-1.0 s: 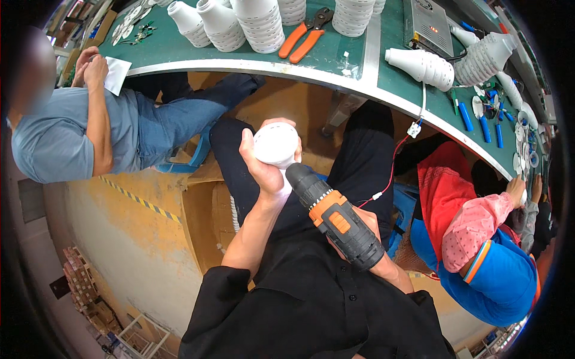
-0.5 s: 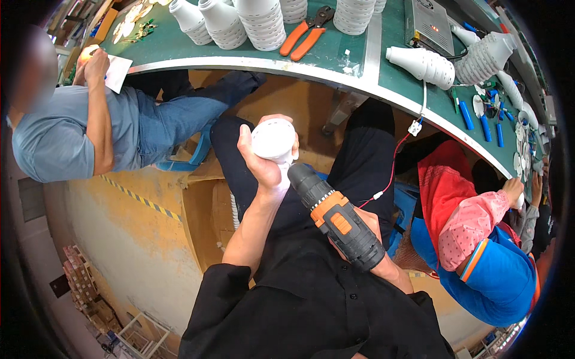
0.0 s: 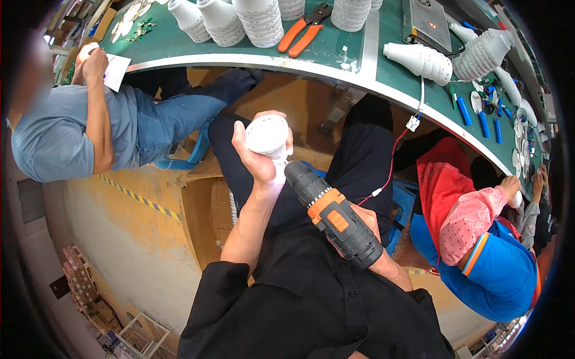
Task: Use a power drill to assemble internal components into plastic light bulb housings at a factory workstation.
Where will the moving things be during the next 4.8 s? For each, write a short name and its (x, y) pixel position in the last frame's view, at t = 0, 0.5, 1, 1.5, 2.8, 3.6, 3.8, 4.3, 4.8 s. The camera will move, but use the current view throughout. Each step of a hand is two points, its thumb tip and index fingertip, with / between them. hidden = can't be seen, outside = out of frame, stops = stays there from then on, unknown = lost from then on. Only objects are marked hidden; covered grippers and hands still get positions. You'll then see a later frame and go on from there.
orange and black cordless drill: (334, 215) (336, 217) (332, 215) (328, 209) (338, 201) (337, 203) (338, 201) (332, 205) (368, 202)
white plastic bulb housing: (268, 137) (266, 136) (236, 105) hidden outside outside outside stops
white plastic bulb housing: (403, 55) (403, 55) (403, 55) (403, 55) (403, 55) (403, 55) (403, 55) (403, 55) (289, 87)
left hand: (235, 123)/(283, 117) (233, 123)/(280, 115) (188, 97)/(241, 79) outside outside outside (435, 42)/(430, 20) (399, 68)/(409, 39) (262, 58)/(303, 60)
right hand: (329, 232)/(329, 202) (331, 234)/(330, 202) (331, 232)/(332, 204) (330, 226)/(332, 191) (339, 221)/(344, 181) (340, 220)/(344, 180) (340, 222)/(344, 181) (336, 227)/(340, 185) (360, 219)/(361, 200)

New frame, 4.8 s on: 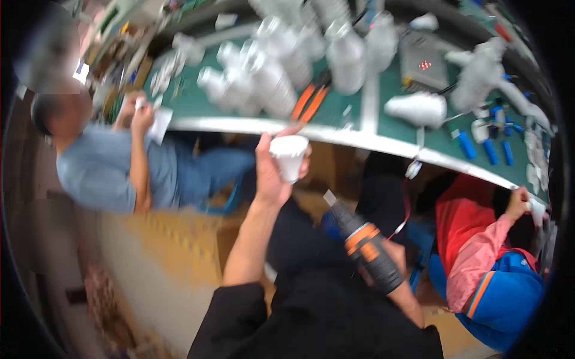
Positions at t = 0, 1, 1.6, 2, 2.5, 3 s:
orange and black cordless drill: (365, 246) (340, 257) (343, 259) (339, 263) stops
white plastic bulb housing: (288, 156) (269, 203) (272, 199) (275, 204) (276, 206) (277, 208)
left hand: (262, 136)/(297, 131) (243, 191)/(277, 182) (242, 195)/(279, 184) (257, 192)/(280, 181) (256, 197)/(280, 185) (258, 198)/(283, 187)
right hand: (358, 262)/(358, 245) (339, 269)/(339, 252) (340, 274)/(339, 248) (337, 276)/(335, 249) stops

